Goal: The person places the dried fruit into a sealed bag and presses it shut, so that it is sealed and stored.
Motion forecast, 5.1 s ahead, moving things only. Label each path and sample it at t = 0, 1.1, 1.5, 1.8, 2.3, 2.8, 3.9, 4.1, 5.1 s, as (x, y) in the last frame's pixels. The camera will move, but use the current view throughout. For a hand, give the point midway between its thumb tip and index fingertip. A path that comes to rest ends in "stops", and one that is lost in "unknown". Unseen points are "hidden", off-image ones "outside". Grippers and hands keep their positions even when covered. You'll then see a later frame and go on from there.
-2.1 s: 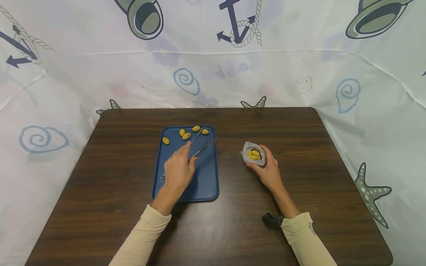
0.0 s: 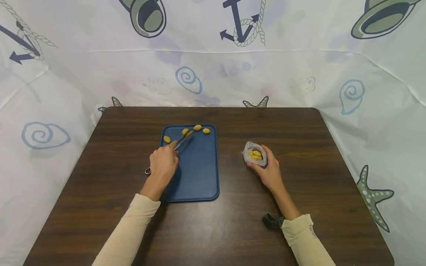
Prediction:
metal tongs: (172, 150) (178, 148) (184, 149) (190, 150) (197, 151) (206, 153) (226, 156) (216, 154) (196, 145)
yellow dried fruit: (188, 134) (199, 126) (208, 128) (215, 130) (223, 133) (232, 136) (254, 152) (254, 152) hidden
left hand: (171, 145) (179, 142) (185, 144) (192, 145) (199, 148) (209, 149) (227, 154) (218, 150) (199, 141)

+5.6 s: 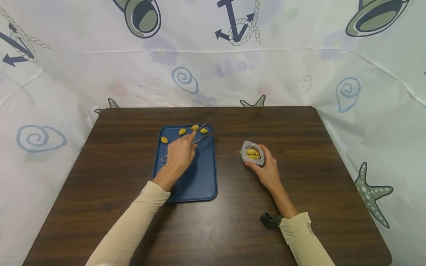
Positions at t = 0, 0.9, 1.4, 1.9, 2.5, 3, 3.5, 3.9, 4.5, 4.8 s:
metal tongs: (190, 142) (188, 142) (185, 143) (186, 144) (194, 144) (204, 146) (211, 148) (220, 151) (225, 156) (225, 155)
yellow dried fruit: (204, 131) (204, 131) (203, 129) (208, 129) (219, 132) (233, 135) (241, 137) (249, 141) (252, 148) hidden
left hand: (191, 137) (188, 138) (184, 139) (186, 141) (194, 144) (204, 147) (213, 149) (221, 151) (225, 155) (225, 153)

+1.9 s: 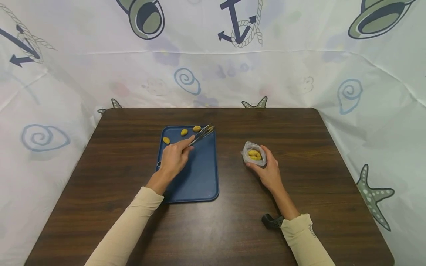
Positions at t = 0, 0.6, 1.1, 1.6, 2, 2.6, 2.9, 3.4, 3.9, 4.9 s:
metal tongs: (188, 144) (196, 145) (206, 147) (213, 149) (222, 152) (227, 156) (227, 156) (201, 147) (188, 145) (180, 140)
yellow dried fruit: (210, 129) (221, 132) (235, 136) (243, 138) (250, 142) (254, 149) hidden hidden hidden hidden
left hand: (188, 141) (197, 145) (206, 147) (215, 149) (223, 151) (227, 155) (227, 154) (203, 145) (190, 142) (181, 135)

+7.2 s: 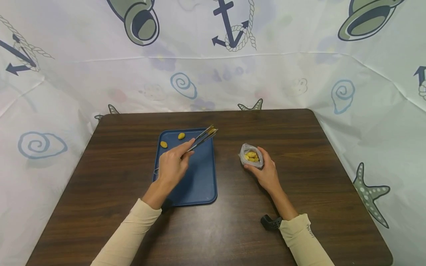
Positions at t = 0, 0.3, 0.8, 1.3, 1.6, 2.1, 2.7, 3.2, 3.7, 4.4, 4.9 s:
metal tongs: (188, 149) (194, 151) (205, 154) (219, 158) (225, 160) (225, 160) (206, 153) (193, 153) (181, 150) (171, 146) (168, 148)
yellow dried fruit: (212, 131) (219, 135) (232, 140) (246, 146) (251, 149) hidden hidden hidden hidden hidden hidden
left hand: (189, 145) (195, 149) (207, 152) (221, 156) (227, 158) (226, 158) (208, 150) (195, 150) (182, 146) (173, 142) (170, 143)

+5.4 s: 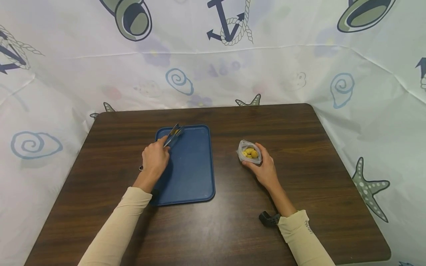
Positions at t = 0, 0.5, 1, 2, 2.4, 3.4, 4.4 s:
metal tongs: (162, 146) (163, 146) (170, 146) (186, 150) (198, 151) (226, 158) (199, 155)
yellow dried fruit: (177, 132) (180, 129) (188, 129) (207, 134) (219, 136) (247, 147) hidden
left hand: (162, 140) (164, 139) (171, 140) (188, 145) (200, 147) (227, 156) (200, 150)

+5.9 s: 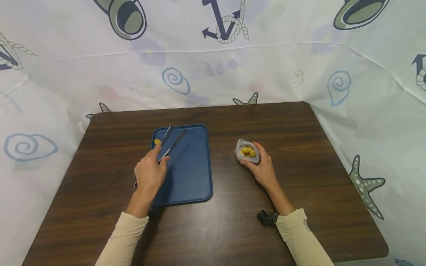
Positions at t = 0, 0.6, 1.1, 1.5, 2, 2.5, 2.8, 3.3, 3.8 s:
metal tongs: (158, 157) (146, 159) (143, 161) (142, 162) (147, 158) (157, 159) (168, 159) (187, 158) (206, 157)
yellow dried fruit: (157, 142) (157, 142) (158, 142) (157, 140) (166, 135) (179, 136) (189, 138) (209, 139) (228, 141)
left hand: (160, 149) (146, 152) (143, 154) (142, 153) (148, 152) (160, 152) (170, 153) (189, 153) (207, 154)

